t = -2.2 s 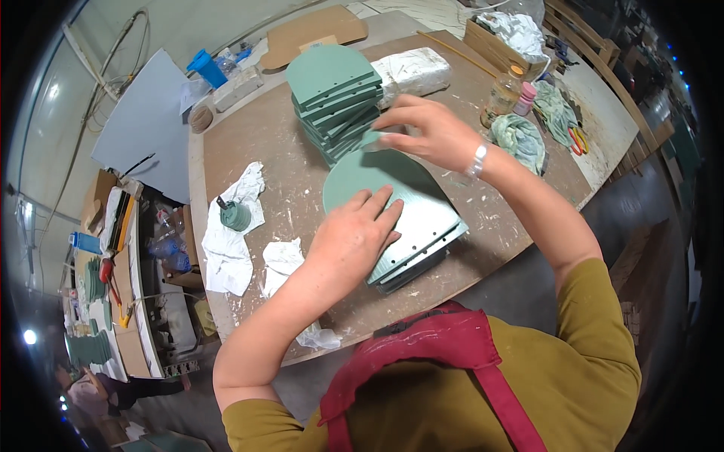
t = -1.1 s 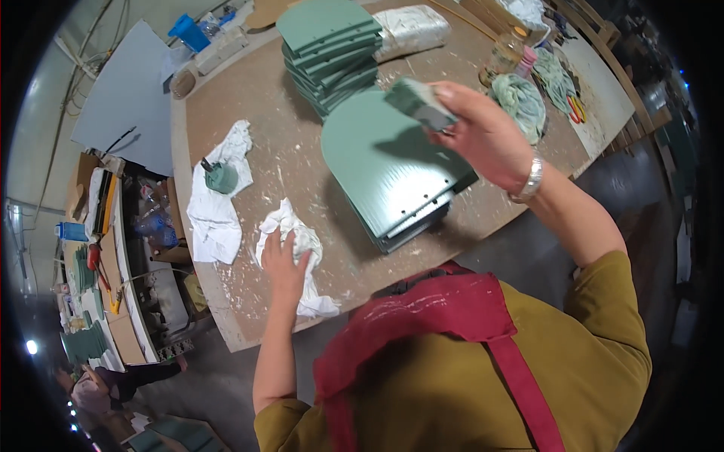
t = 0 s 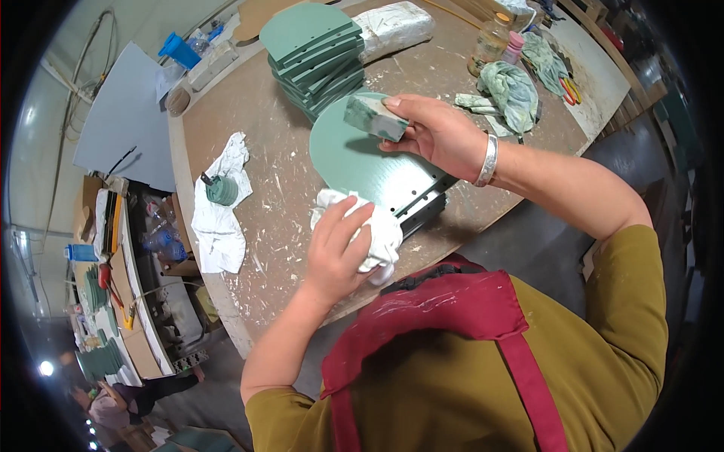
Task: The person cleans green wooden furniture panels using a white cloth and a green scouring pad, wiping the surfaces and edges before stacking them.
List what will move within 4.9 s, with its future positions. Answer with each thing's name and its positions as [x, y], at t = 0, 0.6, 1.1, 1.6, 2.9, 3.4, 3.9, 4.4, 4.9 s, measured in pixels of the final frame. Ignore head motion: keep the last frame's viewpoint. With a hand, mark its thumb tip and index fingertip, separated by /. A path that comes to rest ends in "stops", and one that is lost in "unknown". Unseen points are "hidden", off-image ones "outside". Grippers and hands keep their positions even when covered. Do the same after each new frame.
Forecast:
green scouring pad: [376, 118] [377, 120] [346, 187] [346, 204] [338, 211] [333, 215] outside [293, 115] [300, 121]
crumpled white cloth: [364, 229] [317, 193] [327, 174] [307, 113] [386, 59] [420, 86] [350, 85] [384, 118] [423, 175]
left hand: [375, 248]/[366, 230] [328, 192]/[314, 181] [331, 165]/[314, 153] [320, 99]/[309, 101] [398, 75]/[374, 69] [422, 97]/[404, 83] [350, 84]/[335, 64] [402, 134]/[389, 106] [455, 203]/[461, 164]
right hand: [394, 95]/[376, 108] [391, 102]/[372, 112] [363, 172]/[346, 179] [352, 182]/[336, 179] [345, 197]/[336, 185] [340, 202]/[332, 191] outside [290, 96]/[294, 118] [296, 102]/[297, 121]

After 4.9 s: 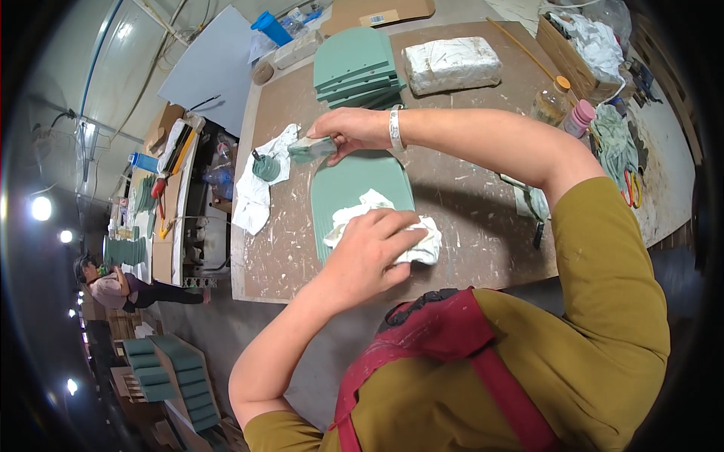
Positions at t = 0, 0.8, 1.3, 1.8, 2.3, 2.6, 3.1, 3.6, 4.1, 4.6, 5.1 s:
green scouring pad: [311, 148] [316, 135] [328, 256] [328, 249] [328, 242] [325, 250] [424, 142] [410, 147] [360, 151] [365, 153] [370, 157]
crumpled white cloth: [385, 228] [304, 268] [367, 153] [406, 121] [375, 100] [400, 123] [317, 241] [293, 248] [318, 239] [336, 234] [286, 195]
left hand: [400, 264]/[421, 233] [297, 273]/[285, 246] [360, 160]/[366, 132] [401, 123]/[403, 108] [399, 88]/[388, 81] [414, 134]/[401, 120] [321, 220]/[316, 212] [372, 258]/[366, 212] [320, 247]/[307, 230] [332, 252]/[355, 232] [291, 213]/[304, 189]
right hand: [309, 133]/[311, 146] [318, 114]/[320, 128] [334, 252]/[327, 245] [325, 196]/[317, 199] [330, 238]/[329, 220] [327, 245]/[325, 228] [455, 135]/[427, 128] [435, 147]/[412, 141] [372, 150]/[362, 144] [372, 153]/[375, 136] [377, 158]/[383, 137]

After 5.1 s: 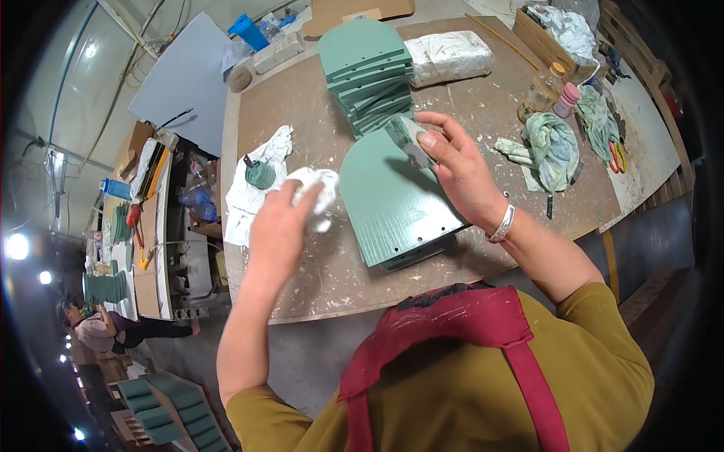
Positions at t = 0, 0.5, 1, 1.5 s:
green scouring pad: [409, 140] [410, 136] [405, 141] [476, 120]
crumpled white cloth: [313, 192] [376, 191] [311, 242] [320, 254]
left hand: [314, 215]/[329, 186] [389, 221]/[409, 190] [321, 248]/[311, 230] [447, 240]/[454, 193]
right hand: [425, 138]/[417, 121] [427, 133]/[419, 116] [420, 137]/[415, 115] [500, 116]/[475, 101]

